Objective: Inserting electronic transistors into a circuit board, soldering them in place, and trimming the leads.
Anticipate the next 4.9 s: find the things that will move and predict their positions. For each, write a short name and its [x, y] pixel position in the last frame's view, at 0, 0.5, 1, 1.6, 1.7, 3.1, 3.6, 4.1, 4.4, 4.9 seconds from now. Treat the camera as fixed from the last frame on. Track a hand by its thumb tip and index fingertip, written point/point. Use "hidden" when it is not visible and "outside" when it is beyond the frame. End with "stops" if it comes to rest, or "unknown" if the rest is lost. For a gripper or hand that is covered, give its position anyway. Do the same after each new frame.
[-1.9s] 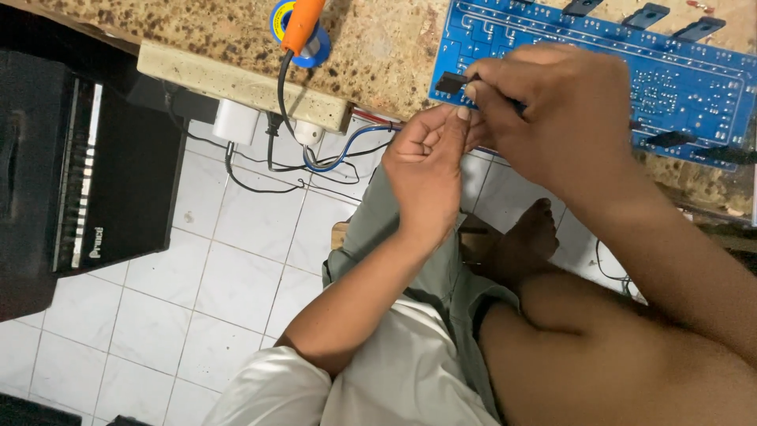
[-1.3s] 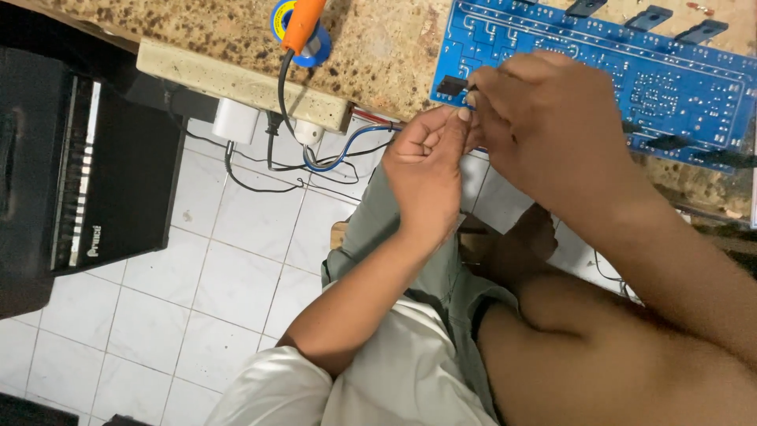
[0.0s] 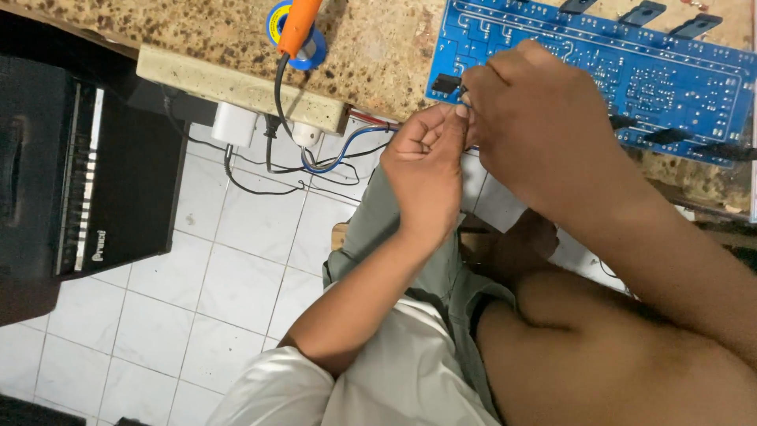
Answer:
orange-handled soldering iron: [303, 15] [303, 15] [303, 15] [303, 15] [303, 15] [303, 15] [299, 4] [444, 21] [526, 252] [513, 270]
black three-legged transistor: [465, 88] [467, 85] [468, 82] [474, 86] [474, 86] [345, 165] [282, 177] [251, 183] [280, 190] [299, 192]
left hand: [460, 115]/[465, 111] [457, 115]/[463, 111] [461, 117]/[463, 110] [457, 117]/[463, 107] [456, 119]/[461, 107] [322, 163]/[354, 131] [289, 192]/[284, 164] [247, 203]/[244, 157] [286, 201]/[270, 171] [303, 201]/[294, 179]
right hand: [479, 116]/[478, 101] [475, 102]/[476, 88] [478, 110]/[482, 95] [487, 114]/[474, 50] [485, 117]/[473, 49] [365, 157]/[356, 134] outside [426, 89]/[441, 82] [531, 289]/[536, 293] [525, 317]/[517, 303]

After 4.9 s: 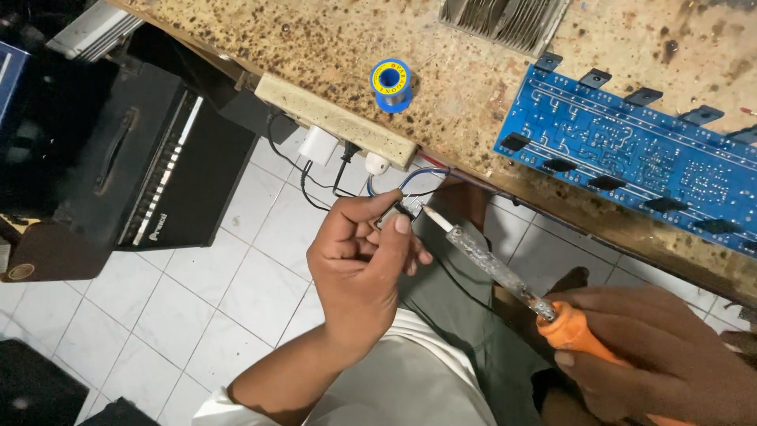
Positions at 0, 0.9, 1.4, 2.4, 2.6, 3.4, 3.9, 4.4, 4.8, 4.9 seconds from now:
orange-handled soldering iron: [565, 328] [549, 326] [531, 300] [542, 307] [539, 308] [530, 309] stops
black three-legged transistor: [397, 214] [388, 216] [370, 213] [379, 209] stops
left hand: [399, 223]/[395, 203] [390, 222]/[386, 205] [371, 217]/[371, 204] [384, 217]/[380, 194] stops
right hand: [569, 377]/[566, 360] [569, 390]/[543, 353] [543, 354]/[534, 327] [556, 350]/[544, 338] [556, 350]/[541, 338] [544, 363]/[531, 336] [541, 362]/[526, 333] [536, 365]/[525, 328] [540, 358]/[531, 334] [539, 357]/[528, 332]

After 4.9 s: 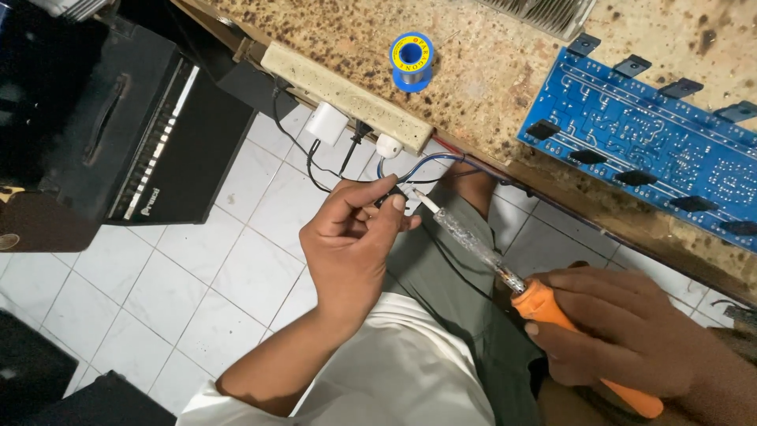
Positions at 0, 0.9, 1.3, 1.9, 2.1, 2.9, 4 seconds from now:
orange-handled soldering iron: [536, 303] [531, 297] [535, 291] [538, 295] [542, 297] [558, 296] [536, 291]
black three-legged transistor: [392, 198] [395, 197] [395, 193] [397, 192] [398, 192] [394, 183] [410, 190]
left hand: [396, 202]/[394, 183] [399, 202]/[397, 183] [395, 200]/[394, 180] [398, 201]/[393, 177] [396, 200]/[394, 178] [378, 186]/[397, 169] [399, 198]/[405, 182]
right hand: [546, 353]/[537, 328] [540, 352]/[534, 322] [543, 347]/[539, 317] [544, 360]/[539, 322] [548, 356]/[543, 324] [564, 357]/[558, 325] [543, 355]/[537, 316]

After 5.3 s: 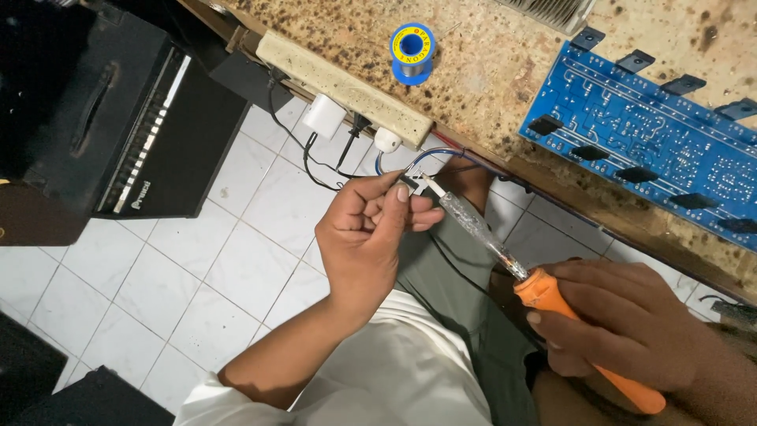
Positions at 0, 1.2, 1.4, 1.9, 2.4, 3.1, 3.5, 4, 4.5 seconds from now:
orange-handled soldering iron: [539, 291] outside [518, 37] [554, 39] stops
black three-legged transistor: [408, 186] [416, 190] [436, 193] [510, 209] [567, 241] [567, 236] [646, 169] [602, 135] [601, 135]
left hand: [401, 197]/[400, 178] [421, 207]/[415, 164] [434, 208]/[433, 181] [496, 220]/[493, 203] [553, 248]/[561, 232] [532, 238]/[538, 231] [526, 185]/[541, 197] [564, 172]/[565, 163] [563, 166]/[564, 161]
right hand: [541, 352]/[541, 319] [542, 68]/outside [533, 54]/[531, 17] [514, 237]/[514, 200] [571, 259]/[567, 252] [566, 252]/[572, 238] [633, 177]/[648, 151] [605, 142]/[607, 122] [602, 138]/[606, 121]

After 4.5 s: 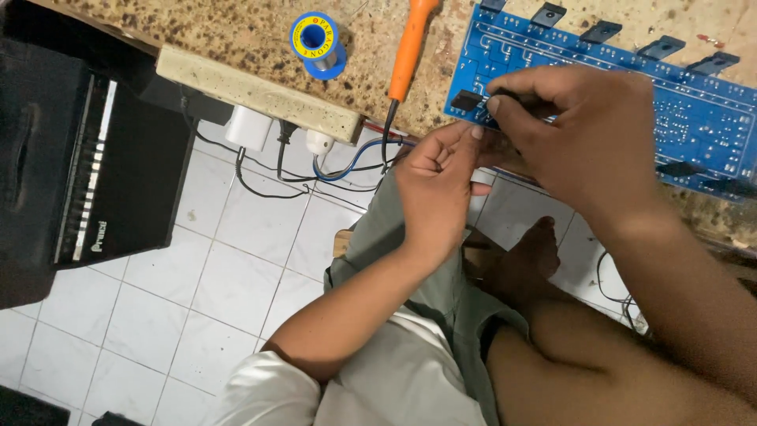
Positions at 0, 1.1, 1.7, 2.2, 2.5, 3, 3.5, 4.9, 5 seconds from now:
black three-legged transistor: [503, 95] [499, 89] [494, 89] [498, 91] [496, 92] [489, 92] stops
right hand: [504, 98]/[506, 78] [504, 98]/[501, 78] [502, 103]/[490, 72] [504, 100]/[505, 72] [502, 98]/[495, 77] [495, 95]/[490, 77] [494, 99]/[488, 79] [498, 105]/[495, 98] [503, 101]/[495, 97]

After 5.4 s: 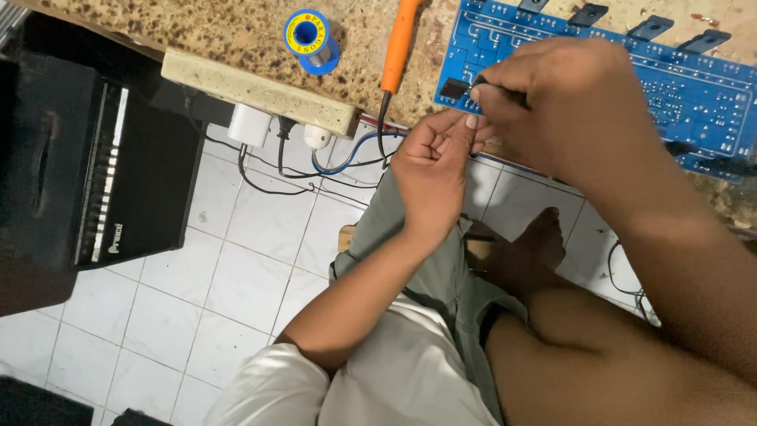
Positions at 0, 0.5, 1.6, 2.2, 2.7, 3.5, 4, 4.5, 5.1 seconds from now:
orange-handled soldering iron: [405, 21] [405, 21] [405, 21] [405, 21] [405, 21] [405, 21] [405, 21] [405, 21] [419, 0]
left hand: [470, 126]/[471, 118] [470, 126]/[470, 122] [472, 125]/[472, 120] [469, 128]/[473, 122] [468, 126]/[471, 118] [467, 127]/[469, 118] [459, 136]/[460, 118] [438, 100]/[435, 45] [407, 42]/outside
right hand: [490, 92]/[493, 89] [488, 100]/[500, 103] [492, 97]/[493, 92] [496, 87]/[530, 114] [495, 82]/[531, 119] [493, 97]/[516, 116] [500, 98]/[492, 78] [508, 110]/[486, 73] [522, 128]/[497, 48]

